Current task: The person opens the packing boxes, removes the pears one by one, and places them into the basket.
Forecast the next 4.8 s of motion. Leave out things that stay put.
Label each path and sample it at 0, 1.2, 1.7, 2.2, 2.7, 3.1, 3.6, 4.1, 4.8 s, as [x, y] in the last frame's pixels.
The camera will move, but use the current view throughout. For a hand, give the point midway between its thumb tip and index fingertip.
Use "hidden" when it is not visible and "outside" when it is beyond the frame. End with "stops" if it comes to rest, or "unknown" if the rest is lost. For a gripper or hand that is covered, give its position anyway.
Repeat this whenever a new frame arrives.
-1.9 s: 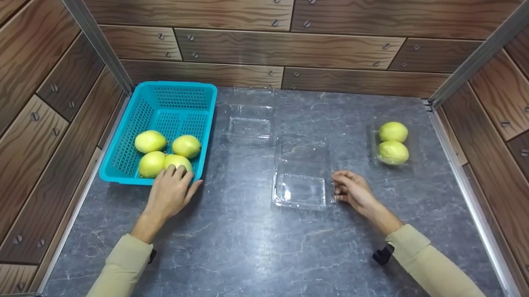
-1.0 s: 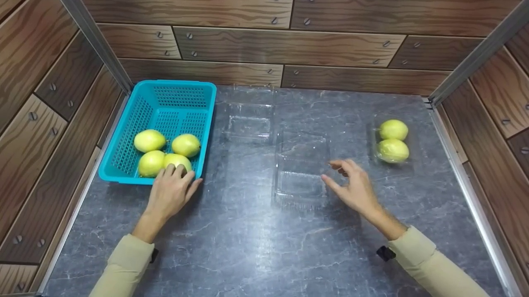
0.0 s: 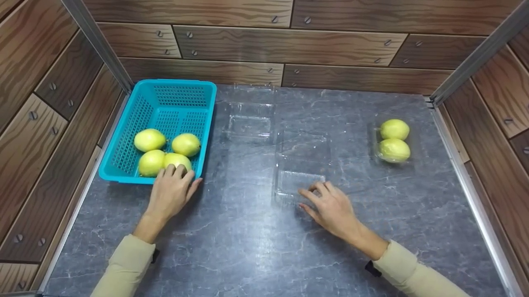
empty clear plastic clamshell box: [303, 169] [305, 151] [305, 138] [304, 128] [302, 120] stops
right hand: [305, 201] [312, 179] [313, 165] [311, 153] [309, 144] [310, 139] [320, 142] [348, 149] [383, 152]

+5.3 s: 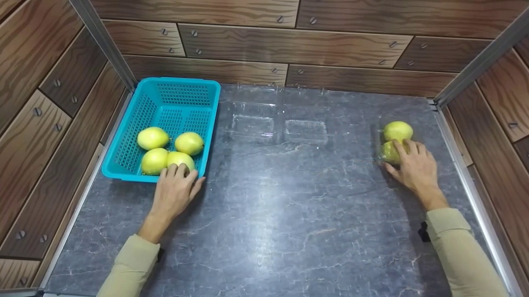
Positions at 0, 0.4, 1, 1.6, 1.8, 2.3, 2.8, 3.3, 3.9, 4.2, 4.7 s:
clear clamshell box with two pears: [398, 144] [398, 144] [396, 150] [391, 156] [390, 158] [386, 162] [381, 165] [375, 168] [365, 173] [358, 175] [347, 179]
right hand: [393, 157] [392, 156] [389, 163] [384, 171] [383, 173] [380, 178] [375, 181] [369, 184] [361, 189] [356, 194] [346, 198]

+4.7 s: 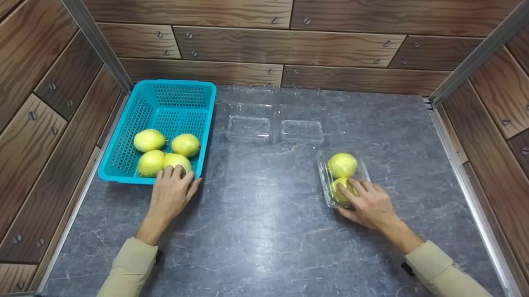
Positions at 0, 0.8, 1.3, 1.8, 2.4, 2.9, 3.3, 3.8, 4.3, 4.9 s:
clear clamshell box with two pears: [343, 177] [329, 181] [317, 181] [306, 181] [305, 181] [306, 181] [306, 181] [306, 181] [306, 181] [302, 179]
left hand: [204, 183] [204, 182] [204, 182] [204, 182] [221, 179] [262, 187] [286, 184] [304, 185] [305, 190] [304, 191]
right hand: [343, 197] [329, 201] [320, 204] [310, 205] [310, 206] [313, 209] [319, 210] [320, 209] [322, 205] [325, 200]

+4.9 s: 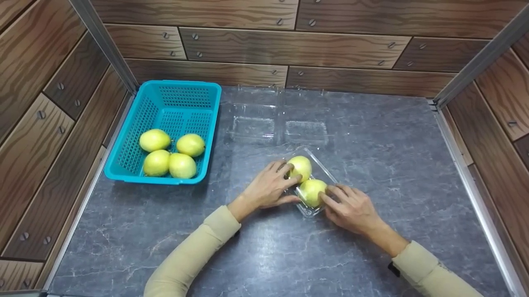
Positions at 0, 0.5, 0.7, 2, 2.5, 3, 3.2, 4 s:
clear clamshell box with two pears: [307, 180] [302, 179] [300, 179] [290, 176] stops
left hand: [308, 192] [303, 192] [301, 191] [294, 192] [291, 192] [274, 188] [269, 187] [270, 200]
right hand: [329, 201] [329, 196] [328, 193] [322, 181] [324, 180] [326, 189] [326, 191] [330, 191]

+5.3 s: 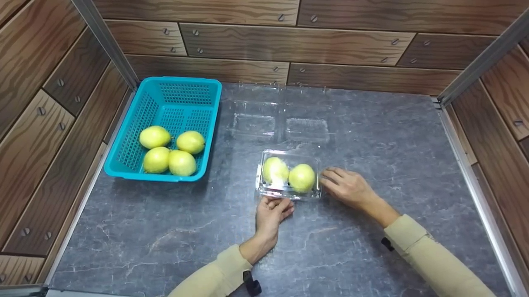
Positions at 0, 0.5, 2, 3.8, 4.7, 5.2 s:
left hand: [293, 201] [295, 200] [291, 197] [287, 200] [267, 188] [257, 172]
right hand: [328, 183] [327, 186] [322, 197] [320, 190] [333, 175] [333, 174]

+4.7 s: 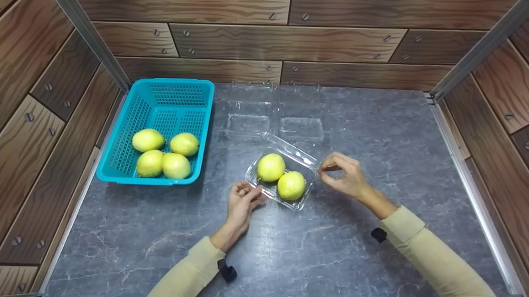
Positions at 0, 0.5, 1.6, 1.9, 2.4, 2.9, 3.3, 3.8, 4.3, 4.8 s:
clear clamshell box with two pears: [283, 171] [284, 170] [285, 167] [286, 167] [287, 165] [288, 165] [287, 168] [288, 175] [288, 181] [287, 185]
left hand: [263, 188] [252, 172] [263, 163] [264, 165] [264, 169] [264, 176] [265, 184] [265, 196] [264, 205] [264, 207]
right hand: [328, 174] [328, 172] [329, 169] [330, 167] [331, 162] [330, 157] [328, 154] [325, 157] [323, 162] [321, 164]

